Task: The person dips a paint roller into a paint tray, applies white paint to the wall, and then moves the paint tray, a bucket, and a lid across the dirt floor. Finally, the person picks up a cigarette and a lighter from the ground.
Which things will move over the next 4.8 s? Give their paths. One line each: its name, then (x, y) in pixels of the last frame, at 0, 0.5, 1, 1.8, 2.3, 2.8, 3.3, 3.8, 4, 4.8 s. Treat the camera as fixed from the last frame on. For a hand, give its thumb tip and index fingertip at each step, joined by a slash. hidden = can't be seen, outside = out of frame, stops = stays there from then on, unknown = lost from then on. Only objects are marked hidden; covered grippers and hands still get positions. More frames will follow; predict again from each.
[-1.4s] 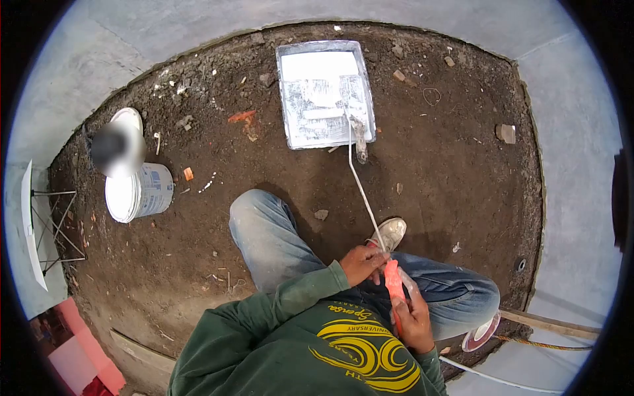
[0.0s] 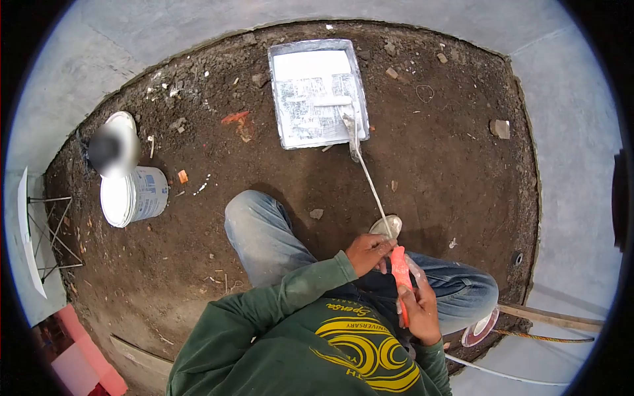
paint roller with orange handle: (372, 188) (377, 162) (351, 190) (339, 179) (364, 170) outside outside outside hidden outside
left hand: (392, 241)/(394, 250) (391, 189)/(393, 201) (371, 239)/(376, 248) (359, 223)/(363, 234) (374, 226)/(377, 226) (421, 132)/(418, 109) (411, 70)/(401, 51) (420, 5)/outside unknown
right hand: (403, 287)/(408, 260) (402, 231)/(406, 207) (386, 283)/(390, 257) (374, 271)/(376, 248) (391, 289)/(388, 255) (417, 168)/(433, 140) (419, 96)/(434, 73) (444, 27)/(457, 5) unknown

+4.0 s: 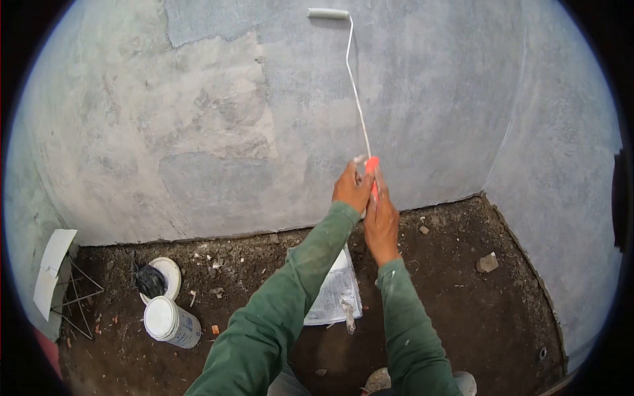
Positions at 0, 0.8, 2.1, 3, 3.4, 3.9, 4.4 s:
paint roller with orange handle: (357, 99) (353, 179) (338, 46) (336, 215) (333, 247) (344, 246) (380, 63)
left hand: (372, 174)/(362, 161) (368, 248)/(365, 251) (359, 111)/(354, 124) (349, 282)/(348, 287) (350, 307)/(349, 310) (361, 311)/(359, 313) (403, 132)/(396, 134)
right hand: (375, 195)/(381, 172) (370, 267)/(377, 247) (368, 146)/(376, 110) (353, 304)/(357, 287) (352, 326)/(356, 308) (363, 327)/(368, 311) (415, 152)/(420, 126)

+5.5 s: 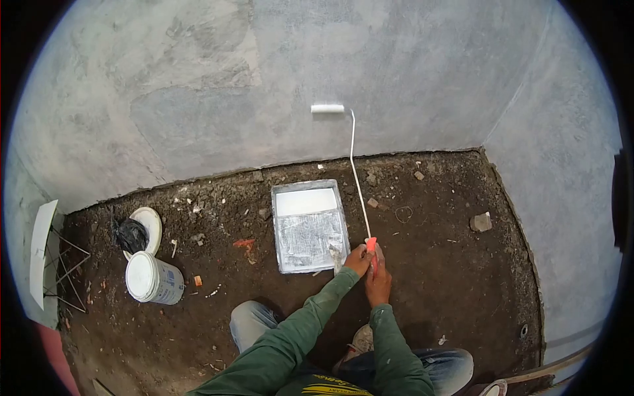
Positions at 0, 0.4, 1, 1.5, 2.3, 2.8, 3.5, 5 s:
paint roller with orange handle: (357, 182) (353, 205) (340, 200) (326, 200) (416, 29) outside outside (429, 78)
left hand: (372, 250)/(370, 251) (371, 262)/(368, 263) (359, 260)/(354, 262) (345, 262)/(340, 262) (432, 153)/(420, 139) (465, 87)/(454, 88) (459, 43)/(448, 42) (459, 191)/(442, 157)
right hand: (374, 264)/(381, 247) (371, 277)/(377, 261) (359, 277)/(365, 264) (345, 278)/(351, 263) (441, 172)/(451, 144) (479, 104)/(481, 83) (475, 56)/(471, 38) (453, 180)/(464, 156)

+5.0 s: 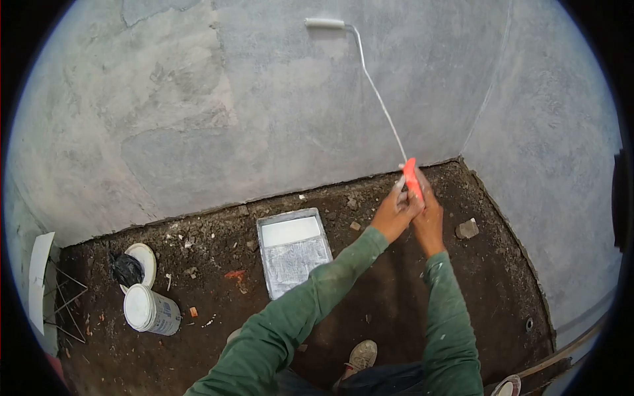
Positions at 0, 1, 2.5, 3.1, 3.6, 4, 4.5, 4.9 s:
paint roller with orange handle: (380, 102) (357, 213) (372, 223) (348, 266) (325, 274) (319, 288) (337, 292) (343, 300)
left hand: (421, 202)/(404, 174) (390, 285)/(380, 270) (355, 316)/(352, 303) (247, 310)/(245, 298) (220, 376)/(204, 367) outside outside/(212, 391) outside/(218, 390)
right hand: (414, 193)/(422, 169) (385, 278)/(390, 264) (396, 270)/(400, 259) (410, 308)/(410, 291) (408, 305)/(395, 285) (402, 325)/(384, 302) (400, 338)/(400, 324) (386, 356)/(391, 347)

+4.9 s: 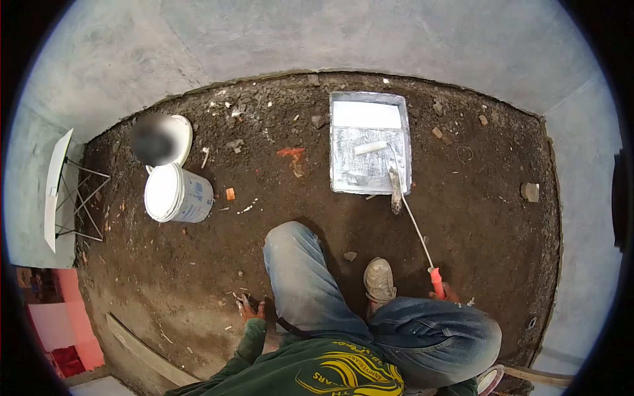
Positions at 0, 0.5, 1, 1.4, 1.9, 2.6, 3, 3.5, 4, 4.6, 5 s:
paint roller with orange handle: (410, 213) (403, 202) stops
left hand: (264, 303)/(240, 292) (266, 311)/(238, 295) (264, 316)/(249, 299) (261, 302)/(244, 297) (249, 363)/(263, 354) (241, 373)/(252, 366) (235, 380)/(244, 374) (203, 367)/(210, 361) (196, 351)/(202, 349) (137, 213)/(129, 210) (150, 188)/(146, 193)
right hand: (433, 293)/(440, 284) (453, 232)/(454, 225) (434, 160)/(429, 142) (438, 164)/(432, 147) (440, 164)/(432, 146) (440, 168)/(431, 148) (440, 170)/(433, 148) (437, 173)/(432, 156) (423, 135)/(424, 133) (216, 199)/(215, 182) (177, 188)/(188, 175)

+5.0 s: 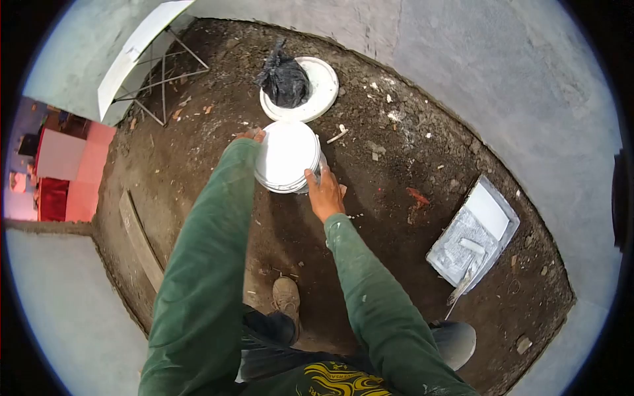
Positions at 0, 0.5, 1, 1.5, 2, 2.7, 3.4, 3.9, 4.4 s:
paint roller with orange handle: (458, 295) (458, 295) (458, 295) (458, 295) (458, 295) (458, 295) (458, 295) (469, 328) (475, 317)
white paint bucket: (288, 156) (289, 160) (293, 160) (300, 157) (245, 154) (211, 161) (212, 158) (212, 164) (212, 164)
left hand: (264, 133)/(254, 130) (265, 141)/(258, 131) (268, 143)/(259, 136) (273, 143)/(264, 137) (214, 146)/(209, 148) (183, 159)/(187, 165) (186, 159)/(183, 162) (169, 174)/(161, 165) (335, 231)/(338, 219)
right hand: (310, 174)/(326, 162) (307, 168)/(321, 164) (341, 187)/(349, 181) (392, 287)/(393, 281) (394, 303)/(397, 298) (456, 354)/(462, 348) (345, 376)/(347, 376) (412, 366)/(424, 365) (410, 361)/(419, 359)

